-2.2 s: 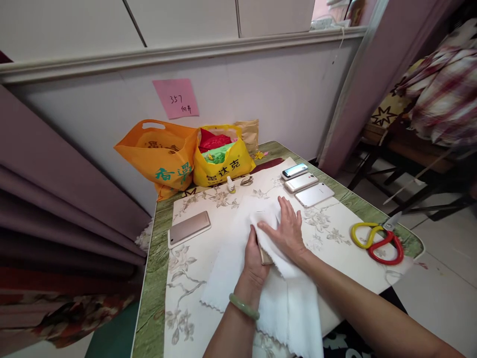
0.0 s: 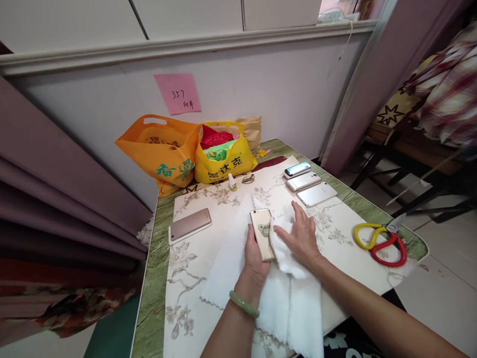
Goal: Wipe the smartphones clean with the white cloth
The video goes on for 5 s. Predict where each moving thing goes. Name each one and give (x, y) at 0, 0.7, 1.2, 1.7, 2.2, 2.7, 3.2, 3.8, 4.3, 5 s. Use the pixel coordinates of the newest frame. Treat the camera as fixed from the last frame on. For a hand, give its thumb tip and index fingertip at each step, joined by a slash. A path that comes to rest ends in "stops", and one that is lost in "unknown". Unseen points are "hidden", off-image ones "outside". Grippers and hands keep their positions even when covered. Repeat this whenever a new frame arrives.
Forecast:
gold smartphone with ring holder: (264, 235) (265, 232) (264, 235) (264, 237) (263, 236) (264, 234) (266, 224) (263, 232) (264, 221) (260, 227)
right hand: (275, 226)/(292, 202) (268, 236)/(284, 206) (276, 224)/(290, 202) (276, 218)/(292, 195) (271, 210)/(288, 189) (263, 215)/(279, 190) (261, 224)/(277, 196) (277, 243)/(280, 238) (262, 231)/(262, 235) (269, 246)/(260, 244)

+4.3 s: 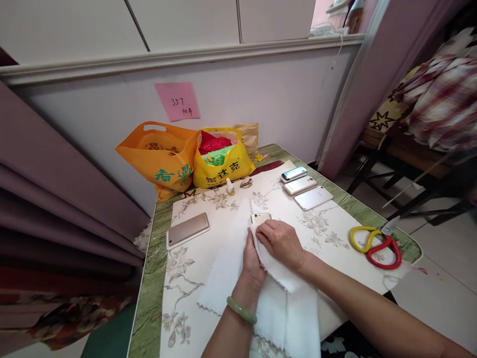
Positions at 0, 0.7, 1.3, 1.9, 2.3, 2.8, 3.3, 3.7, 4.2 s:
gold smartphone with ring holder: (261, 225) (257, 231) (258, 239) (255, 238) (258, 237) (259, 237) (255, 232) (259, 242) (257, 226)
white cloth: (274, 288) (270, 289) (272, 288) (270, 284) (282, 275) (279, 281) (271, 283) (270, 289) (270, 291)
left hand: (253, 229)/(266, 228) (249, 228)/(263, 224) (248, 228)/(261, 222) (244, 228)/(257, 221) (244, 228)/(255, 221) (247, 227)/(259, 221) (249, 228)/(259, 223) (252, 229)/(264, 225) (251, 231)/(259, 229)
right hand: (259, 235)/(259, 239) (266, 250)/(257, 248) (271, 237)/(267, 237) (277, 230)/(272, 229) (328, 229)/(327, 227) (311, 225)/(307, 218) (268, 252)/(253, 243) (268, 243)/(257, 231) (261, 249)/(249, 248)

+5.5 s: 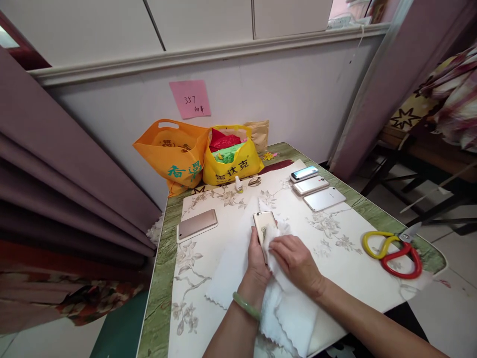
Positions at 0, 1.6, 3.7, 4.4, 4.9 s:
white cloth: (276, 288) (276, 290) (277, 293) (279, 287) (283, 282)
right hand: (274, 248)/(268, 247) (267, 263)/(256, 251) (265, 245)/(261, 226) (274, 234)/(272, 221) (299, 225)/(292, 213)

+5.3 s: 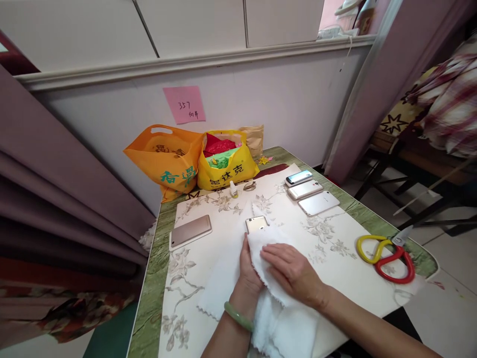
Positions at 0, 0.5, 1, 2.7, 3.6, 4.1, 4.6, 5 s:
gold smartphone with ring holder: (258, 229) (260, 244) (259, 245) (265, 243) (255, 226) (255, 227) (256, 225) (255, 222)
white cloth: (272, 292) (276, 293) (277, 294) hidden (270, 276) (274, 279) (283, 292) (278, 293)
left hand: (252, 235)/(266, 235) (254, 232)/(267, 227) (257, 232)/(270, 226) (252, 231)/(266, 226) (246, 234)/(266, 237) (255, 234)/(268, 230) (252, 232)/(267, 229) (252, 235)/(263, 230)
right hand: (273, 265)/(262, 250) (277, 250)/(268, 237) (270, 240)/(261, 228) unknown

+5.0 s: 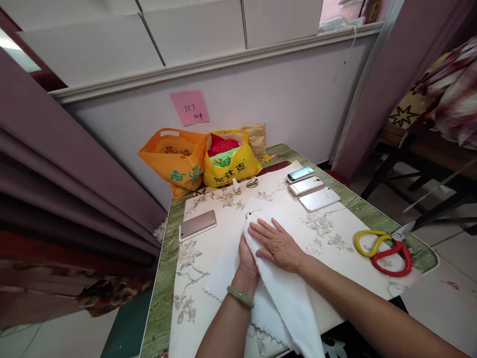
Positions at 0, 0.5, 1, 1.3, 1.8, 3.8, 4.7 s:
gold smartphone with ring holder: (253, 217) (253, 219) (253, 222) (252, 223) (250, 217) (255, 219) (253, 227)
white cloth: (273, 279) (274, 285) (275, 284) (272, 272) (270, 270) stops
right hand: (257, 249)/(249, 229) (259, 254)/(248, 236) (263, 254)/(249, 241) (259, 231)/(253, 216) (254, 241)/(242, 232) (260, 241)/(247, 230) (268, 227)/(259, 220)

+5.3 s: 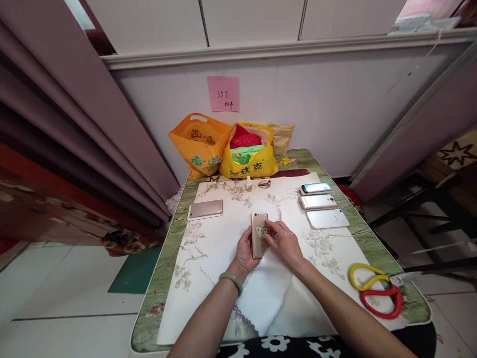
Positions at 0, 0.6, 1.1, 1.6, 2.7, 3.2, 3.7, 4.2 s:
right hand: (267, 233)/(265, 224) (265, 236)/(269, 233) (265, 236)/(270, 234) (268, 237)/(267, 229) (263, 237)/(260, 224) (273, 257)/(274, 255) (280, 235)/(275, 230) (278, 254)/(271, 238)

